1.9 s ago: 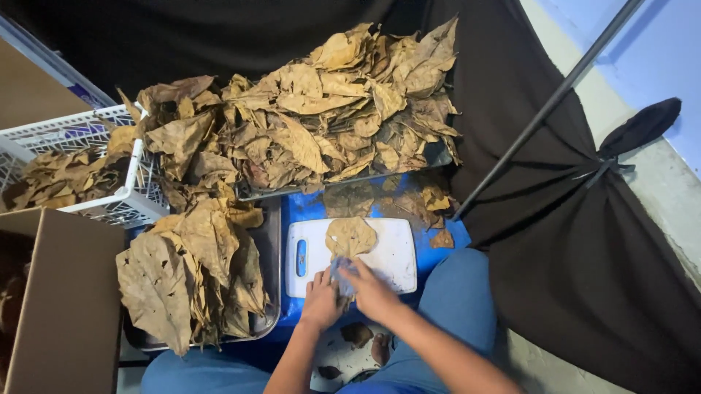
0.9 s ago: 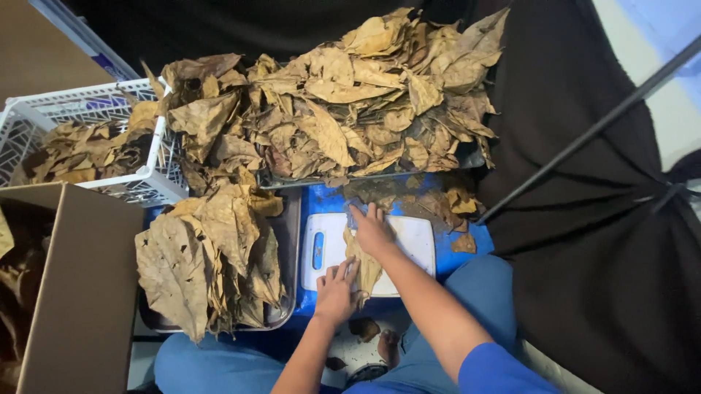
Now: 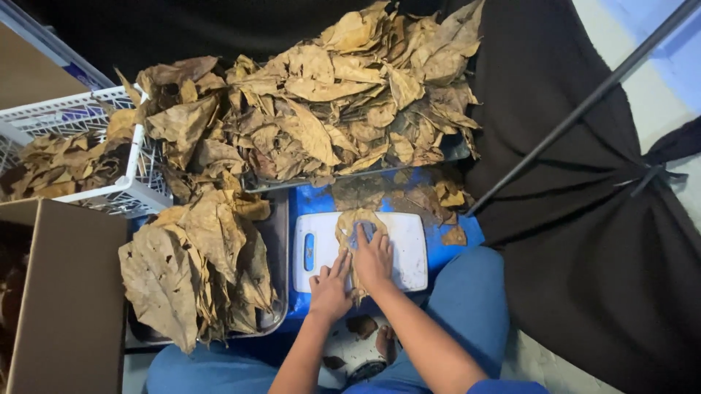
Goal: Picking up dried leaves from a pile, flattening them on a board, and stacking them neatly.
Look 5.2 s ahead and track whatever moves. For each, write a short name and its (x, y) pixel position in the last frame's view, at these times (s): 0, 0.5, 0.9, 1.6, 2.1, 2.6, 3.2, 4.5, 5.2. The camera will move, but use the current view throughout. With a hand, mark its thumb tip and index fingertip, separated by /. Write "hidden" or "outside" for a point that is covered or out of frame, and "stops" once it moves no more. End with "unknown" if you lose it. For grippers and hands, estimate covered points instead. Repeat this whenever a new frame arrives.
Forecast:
crumpled blue-grey cloth: (363, 233) (382, 210) (359, 281) (378, 219) (361, 280) (347, 249) (346, 219) (365, 220) (361, 233)
left hand: (357, 292)/(349, 256) (362, 292)/(349, 255) (353, 295)/(350, 252) (366, 298)/(349, 255) (356, 294)/(344, 251) (352, 297)/(334, 250) (364, 295)/(348, 256) (366, 290)/(352, 255) (365, 279)/(350, 250)
right hand: (359, 249)/(360, 226) (380, 220)/(380, 202) (364, 299)/(357, 272) (373, 233)/(378, 213) (367, 295)/(355, 276) (353, 265)/(343, 242) (346, 227)/(350, 224) (362, 230)/(367, 213) (362, 244)/(359, 221)

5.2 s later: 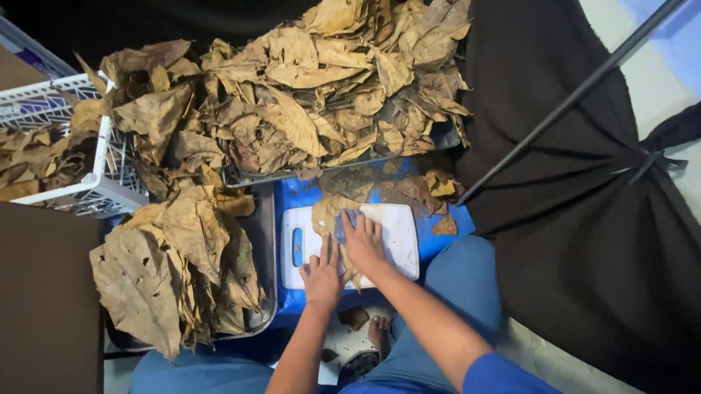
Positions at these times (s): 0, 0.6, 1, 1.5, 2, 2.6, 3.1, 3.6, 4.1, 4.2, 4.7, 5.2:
large light tan dried leaf: (337, 229) (343, 232) (339, 229) (340, 236) (343, 234) (338, 233) (345, 229) (237, 212) (175, 254) stops
crumpled blue-grey cloth: (346, 224) (375, 211) (346, 261) (352, 207) (377, 212) stops
left hand: (352, 272)/(335, 243) (352, 271)/(336, 240) (335, 272)/(319, 235) (347, 267)/(328, 235) (335, 264)/(331, 238) (340, 262)/(337, 252) (327, 258)/(331, 238) (329, 265)/(328, 246) (333, 260)/(328, 240) (334, 257)/(328, 237) (338, 251)/(326, 225) (343, 252)/(337, 226)
right hand: (348, 235)/(343, 212) (372, 229)/(371, 207) (350, 276)/(346, 248) (353, 219)/(348, 199) (362, 251)/(345, 241) (360, 257)/(343, 249) (356, 252)/(348, 242) (256, 224)/(244, 218) (216, 248)/(170, 238) (201, 217)/(185, 210) (190, 79)/(180, 60) (170, 56)/(151, 44)

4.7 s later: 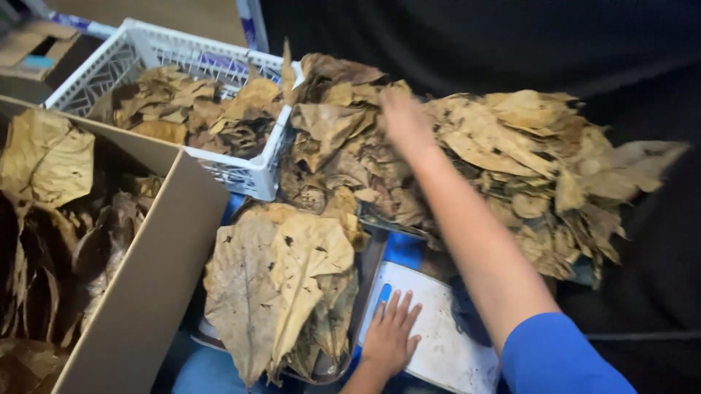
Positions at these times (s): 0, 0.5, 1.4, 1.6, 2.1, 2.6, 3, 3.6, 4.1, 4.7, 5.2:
crumpled blue-grey cloth: (469, 317) (469, 317) (469, 317) (469, 317) (469, 317) (469, 317) (469, 317) (469, 317) (475, 323) (473, 365) (445, 362)
small dark brown dried leaf: (344, 70) (349, 68) (398, 98) (432, 162) (417, 330) (412, 337) (412, 340) (416, 339) (423, 341) (429, 341) (431, 338)
left hand: (419, 340)/(418, 305) (425, 345)/(426, 311) (428, 349)/(428, 310) (424, 351)/(424, 312) (412, 358)/(406, 330) (422, 342)/(415, 337) (420, 338)/(415, 321) (419, 363)/(426, 341) (424, 374)/(433, 345) (424, 373)/(429, 342) (426, 376)/(428, 339)
right hand: (384, 114)/(385, 94) (370, 82)/(361, 65) (410, 107)/(409, 80) (433, 184)/(429, 160) (436, 352)/(432, 321) (420, 379)/(427, 346) (417, 374)/(430, 354) (429, 377)/(433, 352) (468, 352)/(464, 323) (454, 379)/(455, 368) (433, 378)/(451, 359)

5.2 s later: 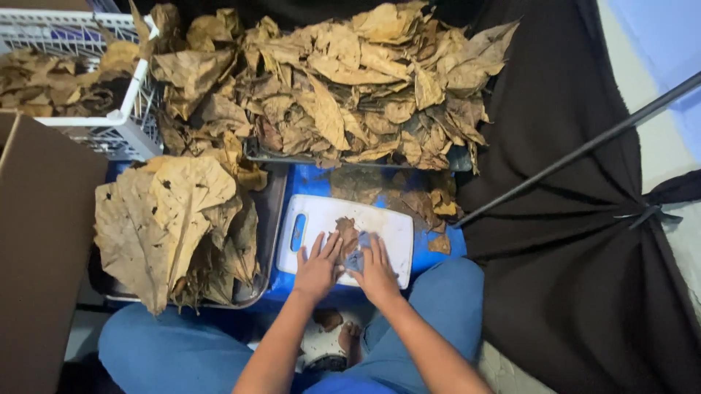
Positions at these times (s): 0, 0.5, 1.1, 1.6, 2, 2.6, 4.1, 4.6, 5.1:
crumpled blue-grey cloth: (359, 254) (339, 260) (340, 242) (346, 207) (337, 264) (339, 223) (328, 220) (345, 237) (337, 255)
left hand: (341, 267)/(339, 239) (325, 266)/(335, 238) (339, 272)/(330, 236) (338, 268)/(332, 241) (330, 277)/(329, 246) (343, 273)/(327, 238) (343, 272)/(322, 239) (338, 274)/(331, 247) (336, 276)/(328, 235)
right hand: (351, 268)/(364, 250) (337, 281)/(340, 257) (350, 257)/(343, 231) (357, 220)/(351, 201) (344, 274)/(336, 256) (348, 243)/(342, 212) (340, 233)/(328, 210) (356, 241)/(347, 235) (345, 269)/(340, 242)

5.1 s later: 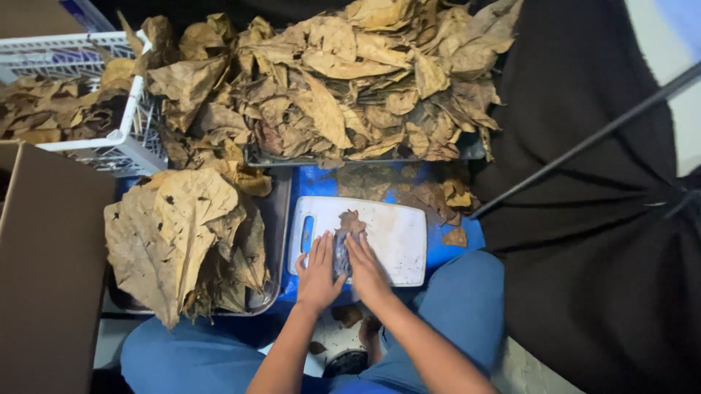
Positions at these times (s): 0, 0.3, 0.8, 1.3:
crumpled blue-grey cloth: (343, 254) (344, 220) (354, 223) (341, 255)
right hand: (352, 267)/(346, 240) (356, 238)/(346, 208) (363, 231)/(357, 217) (355, 266)/(345, 241)

